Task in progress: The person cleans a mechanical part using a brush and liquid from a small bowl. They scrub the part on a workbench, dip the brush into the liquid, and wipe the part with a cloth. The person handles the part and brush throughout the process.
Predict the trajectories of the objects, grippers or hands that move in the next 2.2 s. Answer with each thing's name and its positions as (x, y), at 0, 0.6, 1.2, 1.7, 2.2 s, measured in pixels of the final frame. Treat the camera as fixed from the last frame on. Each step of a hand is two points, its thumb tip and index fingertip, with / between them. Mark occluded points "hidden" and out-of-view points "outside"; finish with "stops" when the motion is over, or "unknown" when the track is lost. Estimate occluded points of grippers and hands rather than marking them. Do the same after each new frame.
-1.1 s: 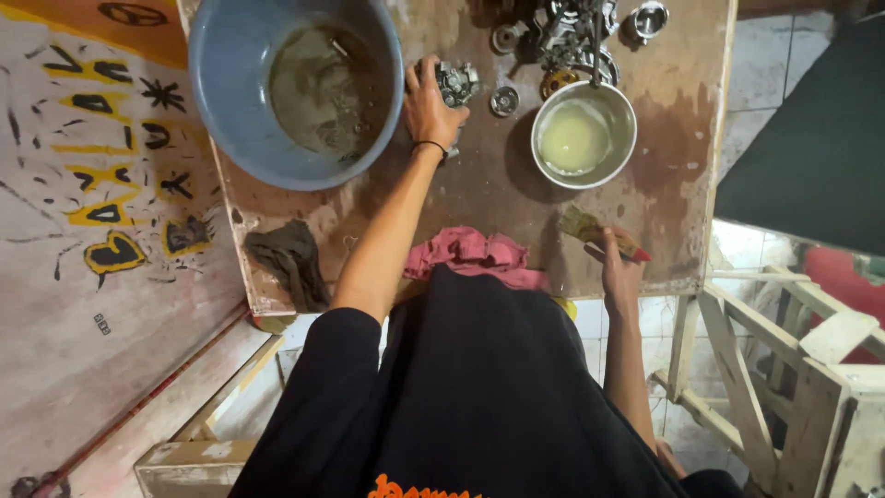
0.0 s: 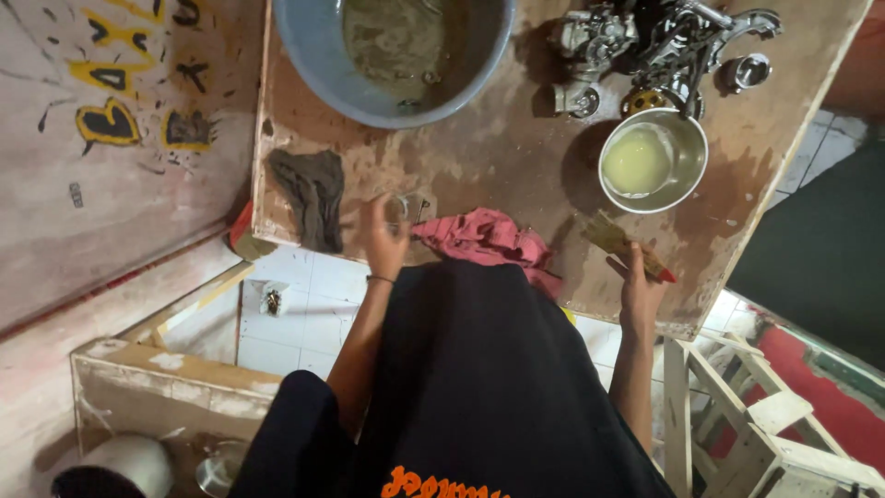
paintbrush with red-tipped handle: (622, 245) (608, 244) (601, 240) (611, 246) (608, 245)
dark gray rag: (311, 191) (306, 180) (303, 184) (310, 184) (328, 164)
left hand: (403, 218)/(392, 193) (328, 210)/(286, 193) (315, 217)/(303, 208) (313, 214)/(299, 210) (329, 191)/(312, 159)
right hand: (637, 247)/(634, 241) (619, 243)/(618, 236) stops

